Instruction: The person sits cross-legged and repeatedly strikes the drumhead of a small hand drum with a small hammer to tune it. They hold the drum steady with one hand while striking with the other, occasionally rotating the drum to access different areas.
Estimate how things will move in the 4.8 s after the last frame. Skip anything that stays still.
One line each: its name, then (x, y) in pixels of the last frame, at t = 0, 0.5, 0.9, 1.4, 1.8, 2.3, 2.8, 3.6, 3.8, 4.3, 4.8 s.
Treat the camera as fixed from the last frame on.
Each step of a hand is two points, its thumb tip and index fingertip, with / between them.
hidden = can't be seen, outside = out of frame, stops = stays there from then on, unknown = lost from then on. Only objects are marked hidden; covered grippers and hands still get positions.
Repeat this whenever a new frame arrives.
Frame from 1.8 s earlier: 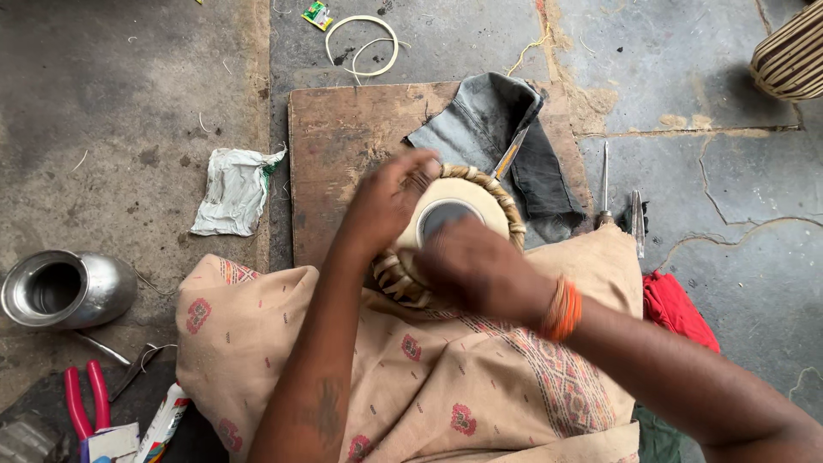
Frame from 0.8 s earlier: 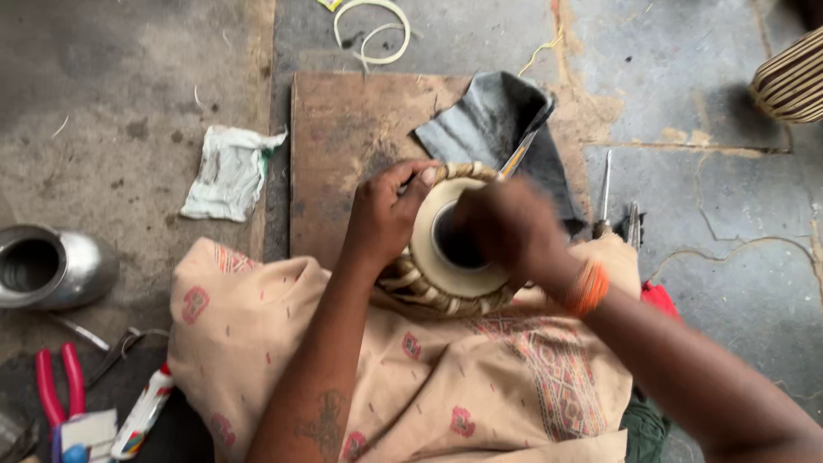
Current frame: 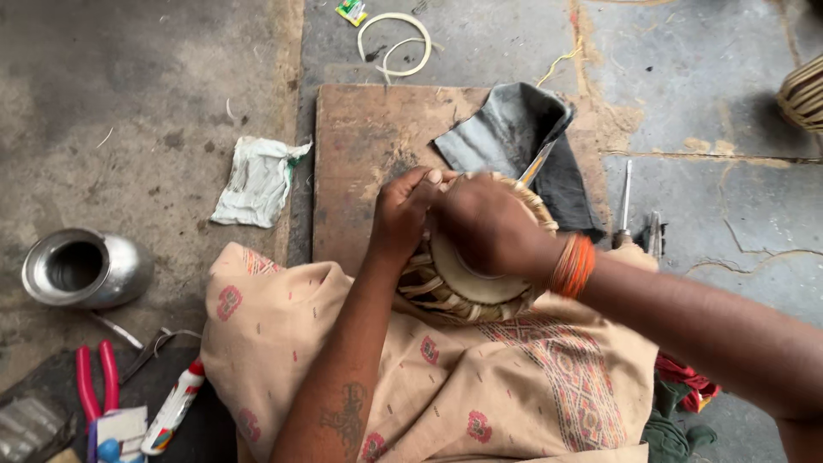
small dark polishing stone: hidden hidden (507, 182) hidden hidden hidden (476, 225) (463, 233) hidden hidden hidden
left hand: (436, 176)/(451, 181) (435, 170)/(433, 177) (466, 179)/(469, 171) (453, 179)/(457, 176) (437, 172)/(455, 176) (431, 163)/(450, 170) (457, 177)/(454, 157) (447, 180)/(450, 165) (447, 176)/(450, 163) (440, 174)/(450, 172) (427, 164)/(444, 173)
right hand: (443, 231)/(430, 212) (477, 225)/(471, 209) (493, 214)/(485, 193) (461, 291)/(443, 270) (450, 247)/(435, 222) (443, 246)/(437, 228) (472, 250)/(463, 231) (476, 248)/(469, 231) (472, 237)/(468, 224) (451, 239)/(442, 221) (440, 237)/(422, 217)

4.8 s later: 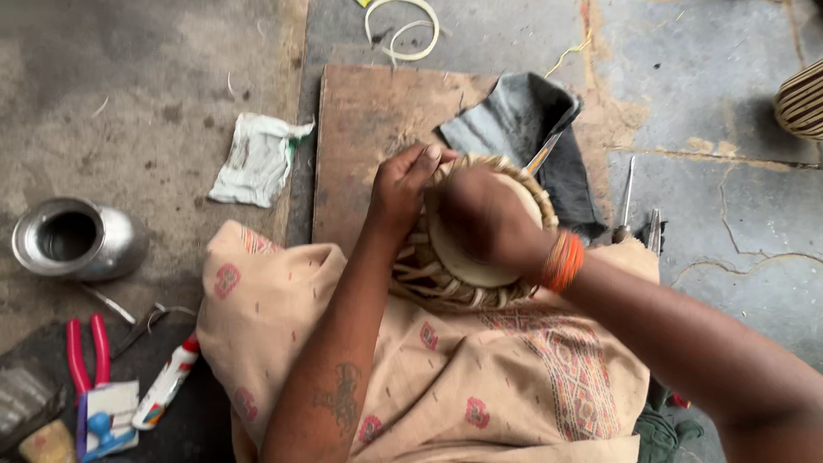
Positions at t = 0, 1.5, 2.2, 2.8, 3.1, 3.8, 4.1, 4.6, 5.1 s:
small dark polishing stone: hidden (488, 204) (470, 222) (480, 165) (467, 168) (459, 164) (461, 169) (465, 169) (469, 169)
left hand: (434, 150)/(450, 160) (456, 164)/(459, 148) (449, 163)/(454, 150) (450, 159)/(460, 152) (443, 151)/(461, 153) (435, 150)/(453, 152) stops
right hand: (445, 223)/(428, 202) (488, 222)/(478, 206) (484, 235)/(479, 217) (461, 211)/(457, 193) (449, 199)/(443, 183) (448, 202)/(435, 189) (451, 204)/(436, 180) (443, 230)/(430, 210) (444, 199)/(441, 186)

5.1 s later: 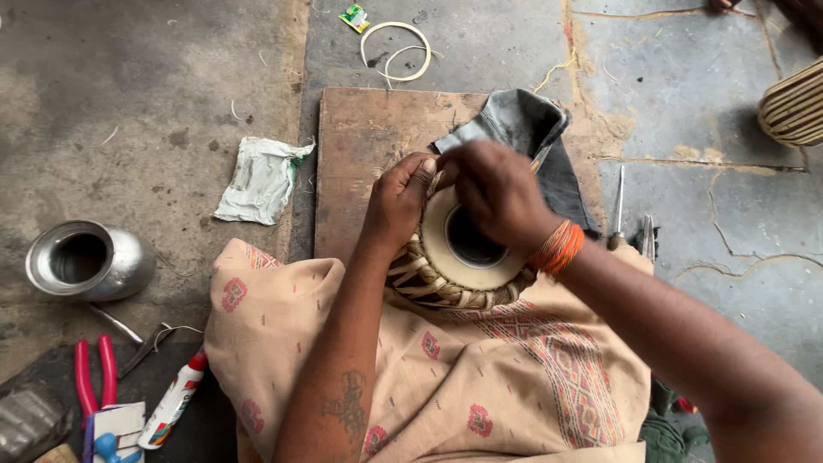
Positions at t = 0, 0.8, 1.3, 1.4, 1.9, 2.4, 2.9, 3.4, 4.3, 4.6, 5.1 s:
left hand: (431, 161)/(442, 164) (426, 159)/(443, 162) (426, 159)/(441, 164) (424, 159)/(440, 163) (421, 158)/(441, 165) (422, 159)/(436, 166) (429, 162)/(443, 167) (434, 166)/(427, 172) (448, 183)/(448, 163) (447, 182)/(448, 163) (441, 178)/(445, 163)
right hand: (440, 213)/(437, 200) (436, 224)/(431, 212) (444, 226)/(433, 207) (443, 207)/(431, 188) (439, 232)/(424, 212) (438, 211)/(429, 196) (462, 241)/(453, 221) (472, 223)/(472, 207) (485, 222)/(481, 208) (482, 230)/(475, 216) (465, 236)/(456, 216)

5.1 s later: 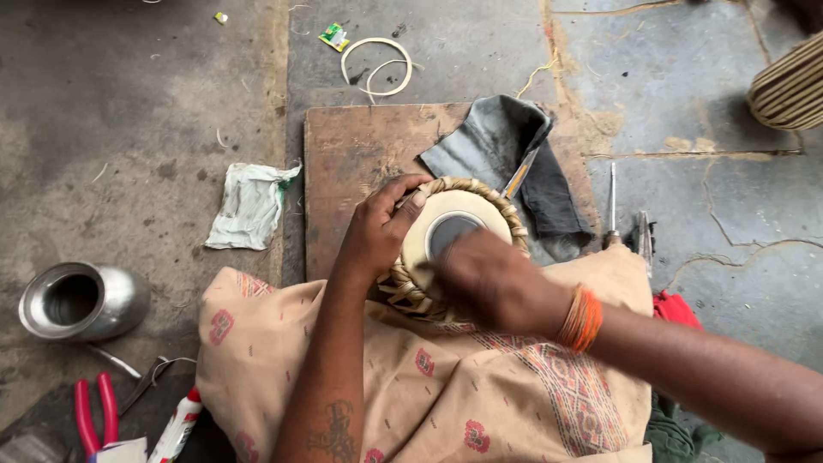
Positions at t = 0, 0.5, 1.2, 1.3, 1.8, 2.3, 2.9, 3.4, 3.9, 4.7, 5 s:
left hand: (423, 195)/(426, 179) (420, 193)/(424, 178) (402, 178)/(424, 179) stops
right hand: (448, 253)/(438, 234) (442, 240)/(431, 216) (422, 223)/(411, 211) (418, 241)/(409, 230) (408, 245)/(398, 230) (419, 247)/(407, 234) (410, 224)/(407, 214) (414, 249)/(410, 239) (417, 221)/(412, 210) (455, 272)/(456, 251) (424, 252)/(425, 240)

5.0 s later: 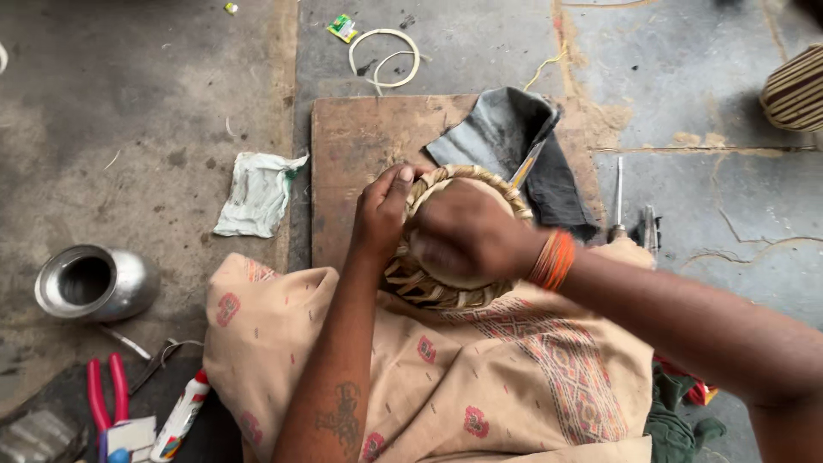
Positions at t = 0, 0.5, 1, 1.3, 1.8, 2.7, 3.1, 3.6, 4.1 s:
small tabla drum with cream head and black center: (460, 237) (460, 242) (457, 235) (450, 235) (448, 233) (425, 219) (430, 233) (422, 225) (425, 228)
left hand: (407, 170)/(425, 174) (410, 170)/(427, 172) (408, 171)/(425, 175) (394, 175)/(408, 175) (451, 230)/(430, 199) (460, 188)/(434, 184) (472, 177)/(441, 184) (465, 176)/(442, 177) (488, 183)/(467, 189)
right hand: (430, 241)/(431, 230) (421, 237)/(417, 222) (453, 253)/(464, 239) (430, 245)/(419, 219) (497, 175)/(493, 131) (470, 185)/(455, 162) (473, 182)/(453, 164) stops

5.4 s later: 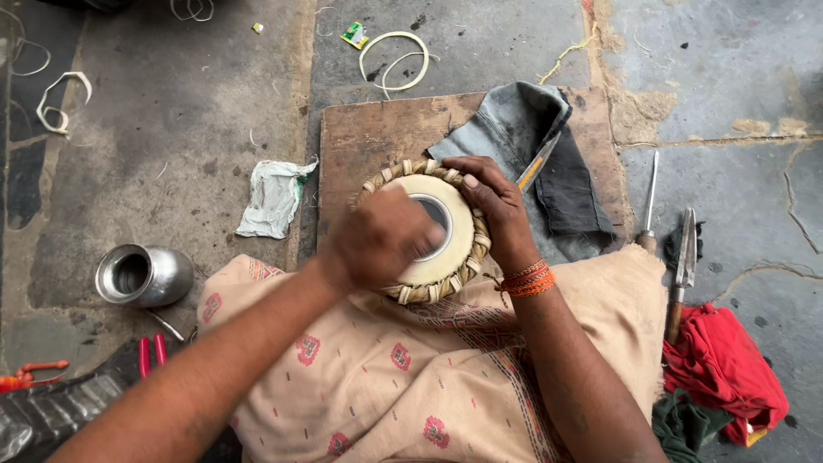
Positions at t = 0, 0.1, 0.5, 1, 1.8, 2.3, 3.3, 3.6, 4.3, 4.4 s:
left hand: (426, 214)/(402, 224) (425, 210)/(401, 220) (424, 207)/(392, 218) (429, 207)/(398, 215) (457, 192)/(438, 197) (468, 200)/(449, 200) (453, 176)/(446, 183) (452, 168)/(436, 176) (467, 188)/(456, 192) (473, 201)/(461, 203)
right hand: (467, 183)/(447, 167) (467, 183)/(447, 166) (465, 183)/(445, 166) (467, 187)/(447, 168) (467, 185)/(449, 169) (467, 190)/(448, 170) (467, 178)/(451, 161) (473, 187)/(457, 164) (476, 199)/(460, 169) (478, 204)/(459, 168)

